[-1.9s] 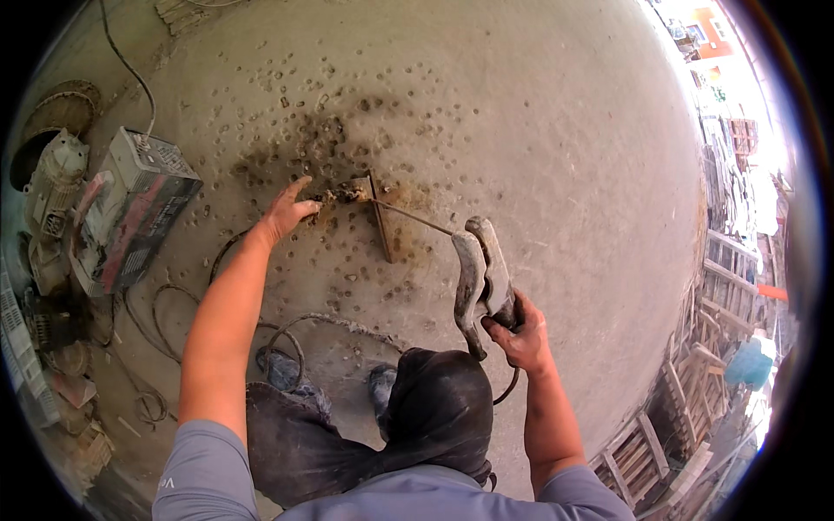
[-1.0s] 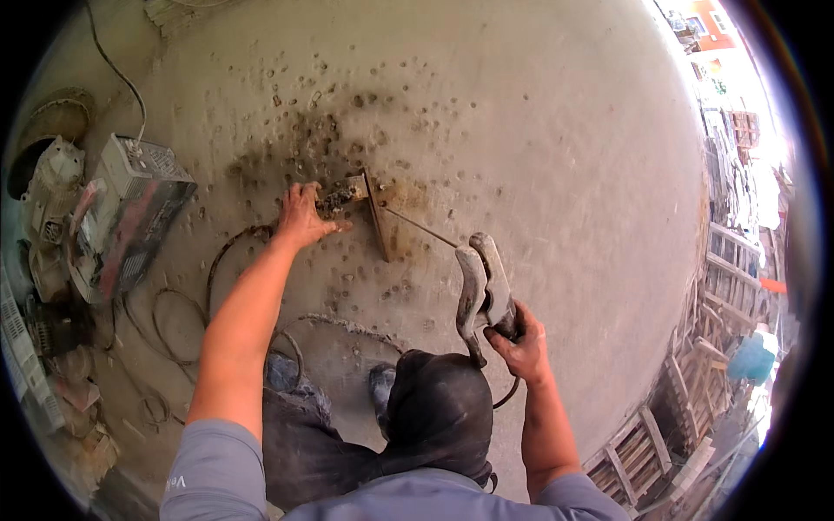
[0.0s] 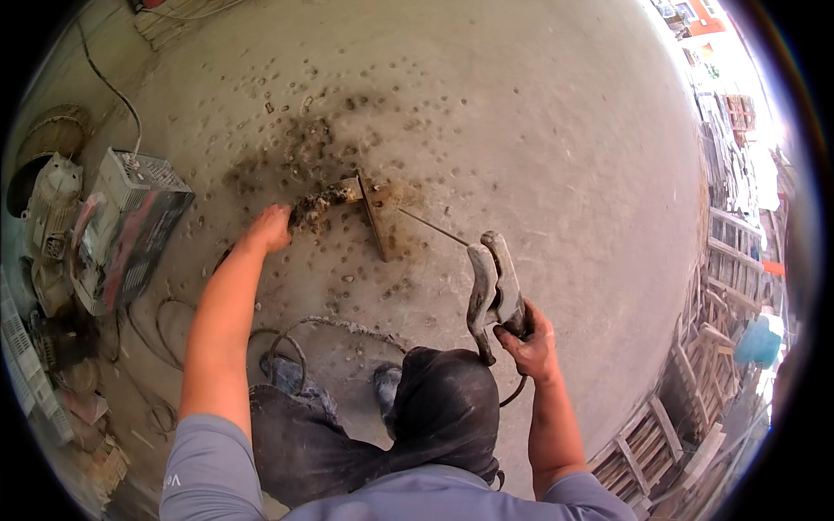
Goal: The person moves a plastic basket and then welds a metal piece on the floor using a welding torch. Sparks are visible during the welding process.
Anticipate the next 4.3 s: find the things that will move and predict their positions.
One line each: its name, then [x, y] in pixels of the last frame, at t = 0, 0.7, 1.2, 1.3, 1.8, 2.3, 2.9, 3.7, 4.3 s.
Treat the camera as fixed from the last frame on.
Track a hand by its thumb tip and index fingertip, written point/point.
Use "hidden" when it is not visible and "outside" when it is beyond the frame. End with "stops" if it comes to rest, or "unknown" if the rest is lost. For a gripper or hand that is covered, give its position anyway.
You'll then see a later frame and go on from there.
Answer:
grey electrode holder with welding rod: [496, 290] [489, 291] [483, 288] [482, 287] [479, 281] [478, 266] [457, 268] [463, 226] [445, 192]
rusty ground clamp with cable: [321, 202] [322, 199] [323, 200] [328, 196] [325, 197] [337, 194] stops
left hand: [282, 232]/[283, 208] [297, 226]/[293, 199] [287, 225]/[291, 202] [290, 222]/[296, 202] [296, 230]/[295, 198] [316, 223]/[298, 180] [355, 219]/[333, 168] [357, 211]/[318, 167] [380, 199]/[334, 161]
right hand: [496, 327]/[510, 296] [493, 329]/[509, 296] [490, 330]/[503, 294] [490, 328]/[502, 294] [487, 324]/[500, 286] [483, 316]/[495, 279] [466, 310]/[477, 278] [484, 272]/[496, 228] [478, 237]/[488, 187]

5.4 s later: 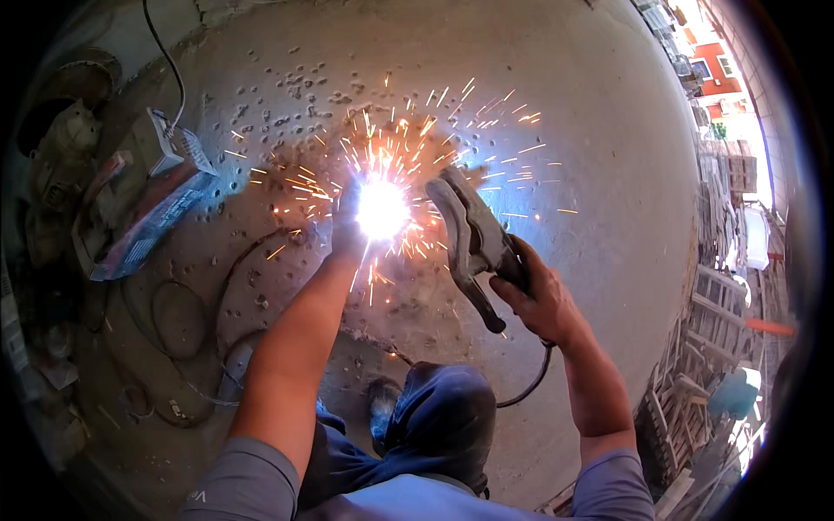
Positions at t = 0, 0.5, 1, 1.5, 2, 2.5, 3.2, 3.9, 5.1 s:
grey electrode holder with welding rod: [474, 240] [550, 247] [642, 311] [578, 190] [535, 166] [500, 151] [478, 154] stops
left hand: [406, 215]/[372, 171] [382, 245]/[347, 187] [217, 417]/[182, 378] [299, 404]/[260, 381] [379, 256]/[332, 240] [353, 194]/[311, 178] [394, 218]/[355, 177] [399, 208]/[362, 171] [393, 215]/[349, 180]
right hand: [500, 283]/[512, 238] [542, 295]/[558, 257] [622, 353]/[633, 321] [592, 233]/[592, 205] [564, 191]/[554, 164] [532, 172]/[519, 142] [517, 178]/[501, 151] [512, 171]/[498, 147] [514, 171]/[501, 146]

